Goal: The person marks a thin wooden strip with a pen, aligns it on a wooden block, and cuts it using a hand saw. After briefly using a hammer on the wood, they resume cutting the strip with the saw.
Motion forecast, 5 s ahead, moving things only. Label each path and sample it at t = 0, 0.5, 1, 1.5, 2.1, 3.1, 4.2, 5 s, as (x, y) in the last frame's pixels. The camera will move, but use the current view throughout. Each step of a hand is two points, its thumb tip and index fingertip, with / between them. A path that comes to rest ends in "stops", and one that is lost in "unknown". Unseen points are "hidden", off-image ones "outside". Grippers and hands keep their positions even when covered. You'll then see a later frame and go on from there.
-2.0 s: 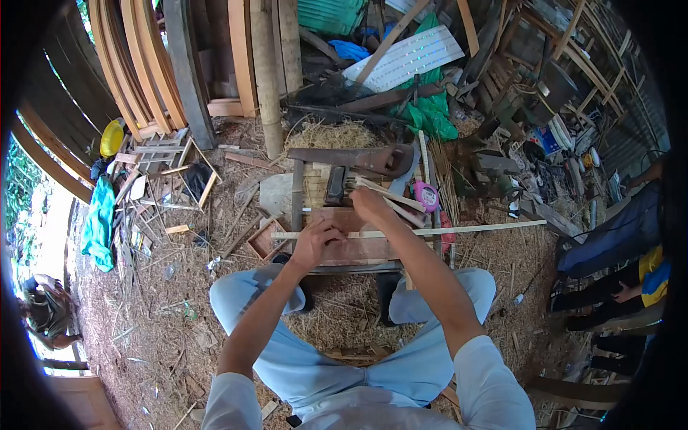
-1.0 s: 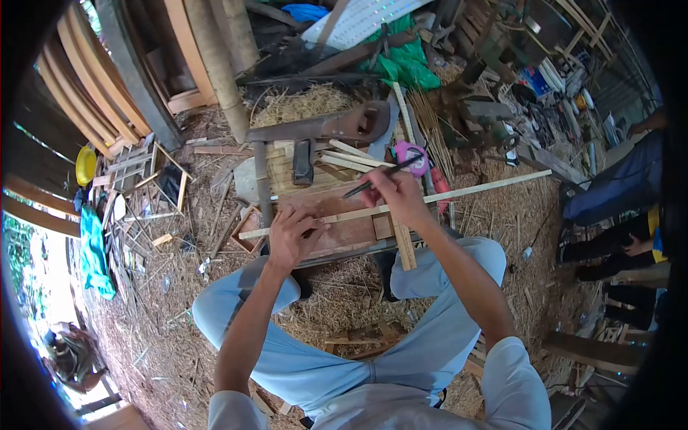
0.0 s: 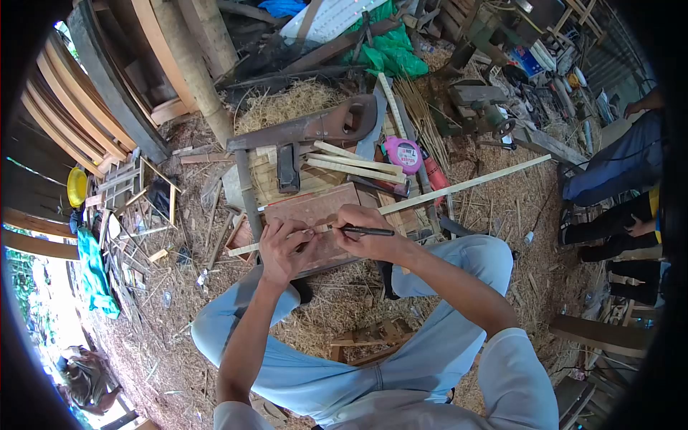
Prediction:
black pen: (364, 230) (364, 233) (361, 242) (361, 242) (364, 252) (373, 237) (364, 234) (356, 243)
long thin wooden strip: (391, 209) (392, 209) (389, 210) (389, 209) (388, 210) (395, 208) (359, 219) (354, 220)
short wooden strip: (284, 239) (284, 239) (280, 239) (279, 239) (279, 239) (296, 231) (328, 224) (340, 223)
left hand: (313, 236)/(307, 235) (313, 236)/(308, 236) (312, 238)/(307, 237) (315, 237)/(307, 237) (315, 237)/(307, 239) (327, 235)/(328, 219) (290, 236)/(291, 222) (298, 239)/(293, 224)
right hand: (336, 231)/(343, 223) (338, 232)/(345, 224) (339, 240)/(345, 231) (338, 236)/(344, 229) (339, 241)/(343, 236) (352, 221)/(346, 215) (351, 222)/(334, 209) (361, 226)/(343, 215)

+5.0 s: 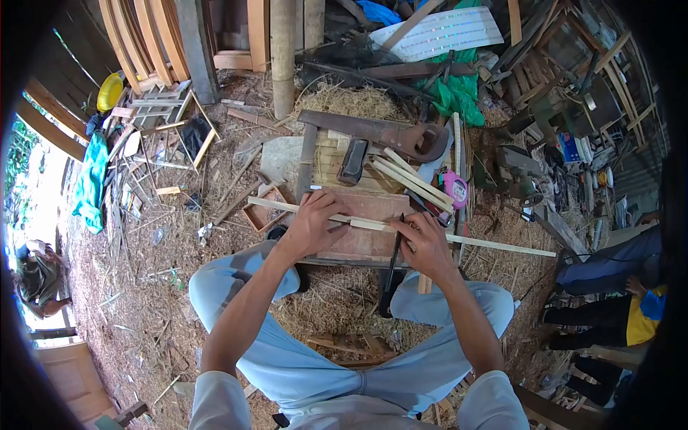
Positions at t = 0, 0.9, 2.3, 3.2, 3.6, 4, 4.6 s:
black pen: (396, 249) (397, 250) (397, 253) (416, 258) (404, 256) (390, 257) (392, 256)
long thin wooden strip: (402, 229) (399, 228) (417, 232) (434, 236) (429, 235) (414, 232) (418, 234)
short wooden strip: (388, 227) (389, 226) (381, 225) (395, 226) (378, 225) (354, 227) (361, 229)
left hand: (344, 227)/(347, 212) (347, 224)/(348, 213) (367, 231)/(369, 217) (371, 226)/(371, 214) (354, 227)/(353, 215) (329, 229)/(328, 215) (369, 226)/(375, 215)
right hand: (404, 237)/(395, 221) (404, 236)/(393, 219) (402, 235)/(394, 219) (424, 238)/(419, 226) (411, 233)/(404, 223) (393, 233)/(381, 222) (393, 234)/(382, 224)

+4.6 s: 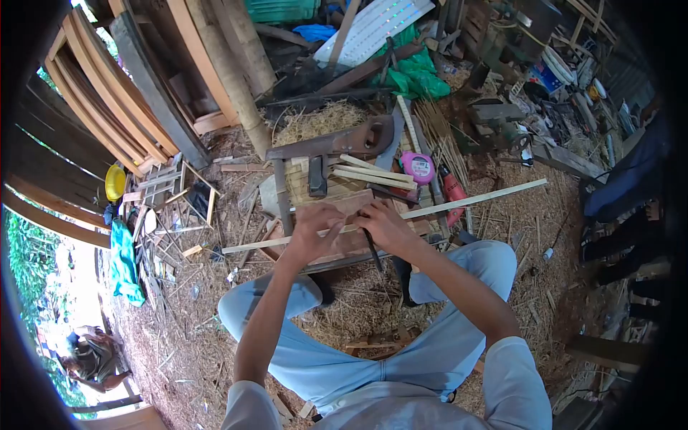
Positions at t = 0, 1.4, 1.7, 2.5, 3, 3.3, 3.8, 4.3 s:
black pen: (372, 246) (421, 230) (412, 245) (411, 253) (414, 254) (427, 235) (398, 233) (374, 238)
long thin wooden strip: (387, 219) (406, 217) (401, 218) (401, 219) (405, 219) (400, 214) (356, 219) (329, 227)
short wooden strip: (334, 231) (359, 226) (357, 228) (358, 229) (361, 228) (357, 226) (333, 222) (313, 224)
left hand: (338, 226)/(339, 215) (354, 231)/(356, 219) (353, 233)/(356, 220) (352, 234)/(356, 221) (353, 233)/(356, 221) (347, 233)/(349, 220) (316, 229)/(318, 217) (338, 231)/(337, 214)
right hand: (366, 226)/(354, 221) (395, 226)/(401, 221) (391, 231)/(397, 224) (393, 235)/(396, 228) (392, 236)/(398, 228) (410, 219)/(405, 209) (385, 223)/(372, 209) (358, 228)/(351, 217)

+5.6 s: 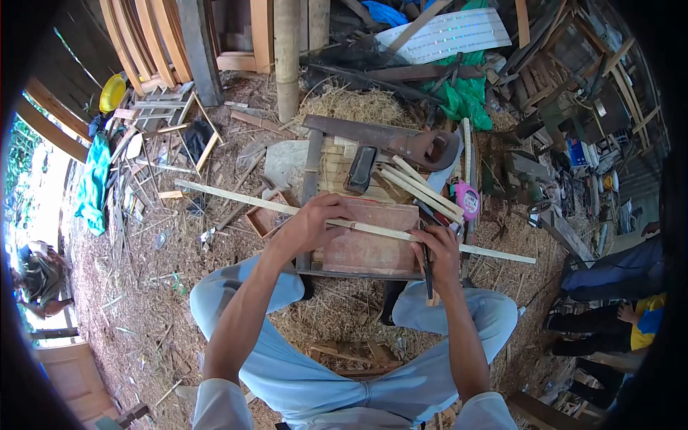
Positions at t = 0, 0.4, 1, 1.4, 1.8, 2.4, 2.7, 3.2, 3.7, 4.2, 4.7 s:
black pen: (427, 263) (428, 263) (430, 263) (430, 263) (429, 264) (441, 272) (451, 270) (417, 274) (423, 274) (421, 267) (468, 244)
long thin wooden strip: (355, 226) (349, 225) (346, 223) (343, 222) (353, 224) (396, 233) (403, 234) (383, 235) (388, 235) (401, 239) (411, 241)
short wooden strip: (392, 233) (393, 233) (393, 233) (392, 232) (393, 232) (420, 238) (426, 240) (392, 237) (393, 237) (402, 238) (405, 239)
left hand: (343, 231)/(351, 217) (342, 230)/(353, 217) (343, 229)/(354, 216) (343, 230)/(353, 218) (349, 232)/(357, 218) (384, 236)/(386, 227) (383, 236)/(386, 227) (347, 230)/(349, 222) (347, 231)/(349, 223) (400, 247)/(409, 237) (402, 244)/(402, 241)
right hand: (412, 243)/(415, 230) (414, 243)/(415, 230) (414, 242)/(414, 229) (413, 242)/(414, 229) (413, 241)/(414, 229) (432, 246)/(432, 234) (444, 249)/(446, 237) (412, 247)/(416, 237) (419, 247)/(421, 240) (417, 247)/(419, 237) (444, 241)/(445, 237)

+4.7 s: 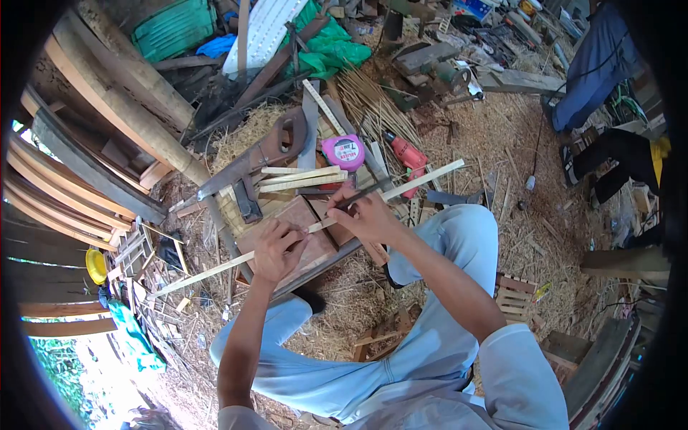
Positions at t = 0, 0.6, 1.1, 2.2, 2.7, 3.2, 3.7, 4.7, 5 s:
black pen: (361, 193) (337, 195) (336, 196) (340, 186) (355, 248) (330, 246) (333, 247) (387, 192) (381, 200)
long thin wooden strip: (312, 228) (307, 231) (303, 233) (306, 231) (289, 243) (268, 251) (244, 264) (268, 227) (271, 226)
short wooden strip: (305, 230) (299, 234) (296, 236) (299, 234) (292, 241) (278, 245) (267, 250) (319, 195) (312, 200)
left hand: (307, 236)/(303, 234) (307, 235)/(302, 235) (308, 237)/(302, 234) (307, 236)/(302, 234) (289, 251)/(283, 245) (274, 256)/(268, 243) (298, 247)/(291, 230) (230, 275)/(215, 263) (257, 260)/(247, 245)
right hand: (331, 210)/(333, 205) (323, 218)/(328, 212) (322, 219)/(327, 213) (324, 222)/(328, 218) (332, 228)/(325, 221) (312, 238)/(302, 224) (313, 238)/(302, 226) (369, 174)/(360, 166) (362, 179)/(352, 173)

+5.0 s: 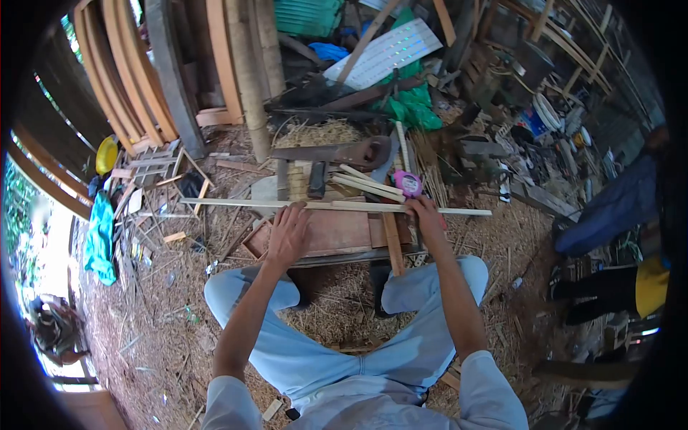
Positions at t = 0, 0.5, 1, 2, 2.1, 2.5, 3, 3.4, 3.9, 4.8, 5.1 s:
black pen: (418, 228) (447, 222) (421, 237) (411, 240) (412, 240) (413, 240) (413, 241) (413, 241) (412, 241) (397, 249) (370, 255)
long thin wooden strip: (334, 205) (335, 207) (295, 215) (290, 213) (290, 212) (288, 212) (288, 213) (288, 213) (291, 213) (300, 217) (282, 224)
short wooden strip: (370, 205) (404, 193) (364, 209) (356, 222) (358, 221) (357, 221) (357, 221) (357, 222) (355, 222) (357, 226) (330, 228)
left hand: (309, 225)/(310, 209) (338, 217)/(341, 200) (296, 218)/(300, 210) (321, 224)/(319, 212) (321, 224)/(319, 210) (319, 224)/(318, 212) (318, 223)/(318, 212) (317, 222)/(318, 211) (317, 223)/(318, 210) (359, 232)/(362, 227) (331, 234)/(333, 228)
right hand: (412, 208)/(408, 200) (435, 202)/(436, 195) (404, 218)/(404, 210) (394, 227)/(395, 218) (395, 228)/(395, 218) (395, 227)/(396, 219) (394, 228)/(394, 219) (393, 228)/(394, 219) (392, 228)/(393, 218) (381, 233)/(380, 222) (354, 234)/(352, 223)

